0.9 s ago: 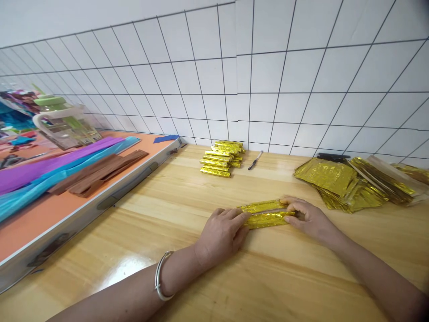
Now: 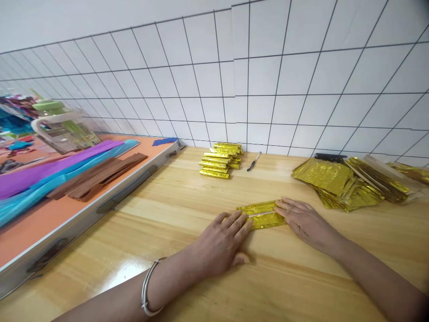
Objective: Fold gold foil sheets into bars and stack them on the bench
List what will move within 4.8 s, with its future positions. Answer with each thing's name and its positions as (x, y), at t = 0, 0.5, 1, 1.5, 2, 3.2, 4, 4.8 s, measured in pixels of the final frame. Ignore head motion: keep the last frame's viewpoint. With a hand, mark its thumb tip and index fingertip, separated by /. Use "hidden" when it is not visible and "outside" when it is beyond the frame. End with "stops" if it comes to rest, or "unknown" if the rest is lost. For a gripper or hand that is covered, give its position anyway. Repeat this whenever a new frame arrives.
gold foil sheet: (261, 215) (262, 215) (262, 215) (266, 226) (273, 233) (272, 235) (271, 236) (272, 229)
left hand: (252, 262)/(255, 224) (254, 276)/(256, 227) (250, 268)/(254, 227) (264, 290)/(268, 260) (262, 253)/(272, 225) (269, 263)/(270, 224) (269, 274)/(271, 221) (267, 266)/(271, 215)
right hand: (288, 221)/(274, 210) (291, 220)/(274, 208) (291, 246)/(274, 225) (289, 221)/(279, 213) (276, 234)/(271, 222) (277, 244)/(272, 205) (281, 261)/(269, 210) unknown

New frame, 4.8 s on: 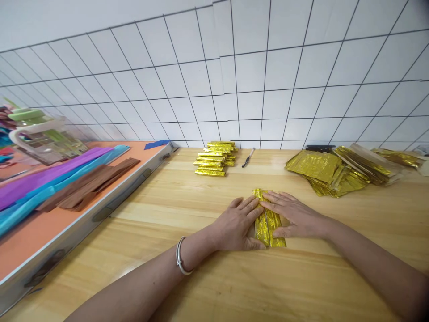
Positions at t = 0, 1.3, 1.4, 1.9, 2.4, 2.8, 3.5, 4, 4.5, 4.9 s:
left hand: (266, 253)/(267, 207) (264, 274)/(269, 236) (267, 289)/(270, 243) (265, 240)/(266, 214) (260, 227)/(263, 189) (267, 240)/(276, 229) (264, 242)/(279, 236) (264, 241)/(279, 238) (264, 244)/(277, 240) (261, 246)/(273, 236)

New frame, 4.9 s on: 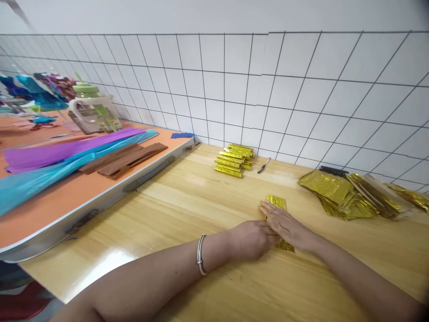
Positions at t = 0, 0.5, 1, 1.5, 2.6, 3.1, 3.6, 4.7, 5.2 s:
left hand: (271, 248)/(283, 242) (278, 254)/(283, 243) (300, 288)/(295, 237) outside/(301, 254) outside/(303, 265) (296, 297)/(299, 267) (273, 260)/(279, 250) (273, 240)/(273, 244) (268, 245)/(276, 243)
right hand: (270, 224)/(261, 208) (264, 198)/(259, 185) (264, 196)/(260, 183) unknown

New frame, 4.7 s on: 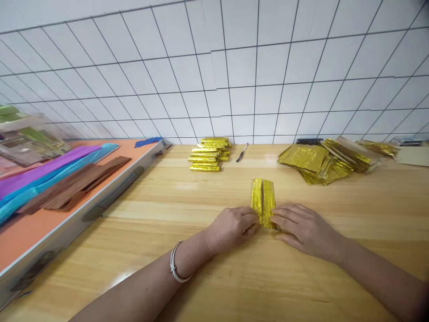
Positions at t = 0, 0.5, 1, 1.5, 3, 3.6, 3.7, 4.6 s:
left hand: (256, 224)/(258, 228) (252, 230)/(260, 226) (256, 229)/(260, 228) (257, 224)/(259, 228) (261, 226)/(263, 226) (266, 240)/(269, 234) (265, 240)/(269, 233) (270, 253)/(266, 248)
right hand: (279, 235)/(271, 220) (281, 226)/(274, 222) (280, 227)/(274, 225) (279, 225)/(275, 223) (276, 219)/(281, 222) (282, 213)/(277, 211) (284, 210)/(279, 210) (280, 222)/(270, 220)

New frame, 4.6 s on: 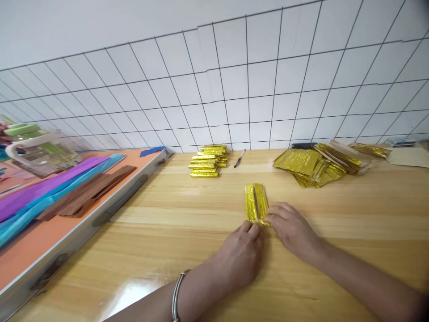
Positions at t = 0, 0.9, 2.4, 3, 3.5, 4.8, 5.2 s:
gold foil sheet: (257, 204) (254, 202) (270, 210) (273, 214) (276, 215) (271, 221) (270, 220)
left hand: (263, 252)/(260, 249) (263, 257)/(261, 232) (256, 231)/(255, 232) (258, 234)/(258, 232) (258, 235)/(259, 233) (255, 203)/(262, 204) (256, 204)/(262, 205)
right hand: (273, 223)/(263, 221) (268, 235)/(255, 227) (268, 251)/(261, 247) (281, 268)/(266, 256) (277, 258)/(286, 257) (311, 253)/(306, 256) (278, 205)/(269, 192)

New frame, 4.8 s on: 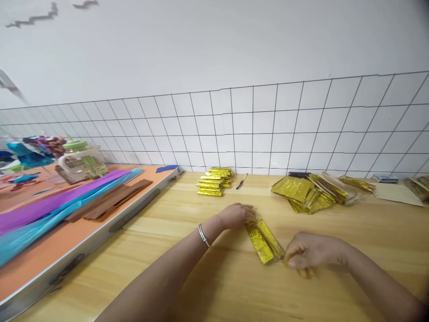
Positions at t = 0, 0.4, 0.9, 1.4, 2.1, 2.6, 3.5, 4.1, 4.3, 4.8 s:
gold foil sheet: (264, 240) (263, 239) (257, 234) (252, 231) (252, 232) (251, 231) (253, 233) (251, 232) (252, 232) (251, 237)
left hand: (251, 222)/(257, 224) (252, 224)/(257, 225) (247, 224)/(254, 220) (247, 243)/(251, 214) (244, 251)/(251, 216) (243, 251)/(251, 214) (245, 254)/(252, 221) (245, 253)/(252, 224) (245, 253)/(252, 223) (243, 264)/(253, 234)
right hand: (294, 267)/(293, 273) (270, 224)/(264, 213) (266, 226)/(257, 217) (261, 242)/(255, 215) (266, 248)/(258, 214) (258, 236)/(252, 213) (259, 239)/(253, 214) (262, 241)/(255, 217) (267, 255)/(259, 225) (269, 261)/(258, 236)

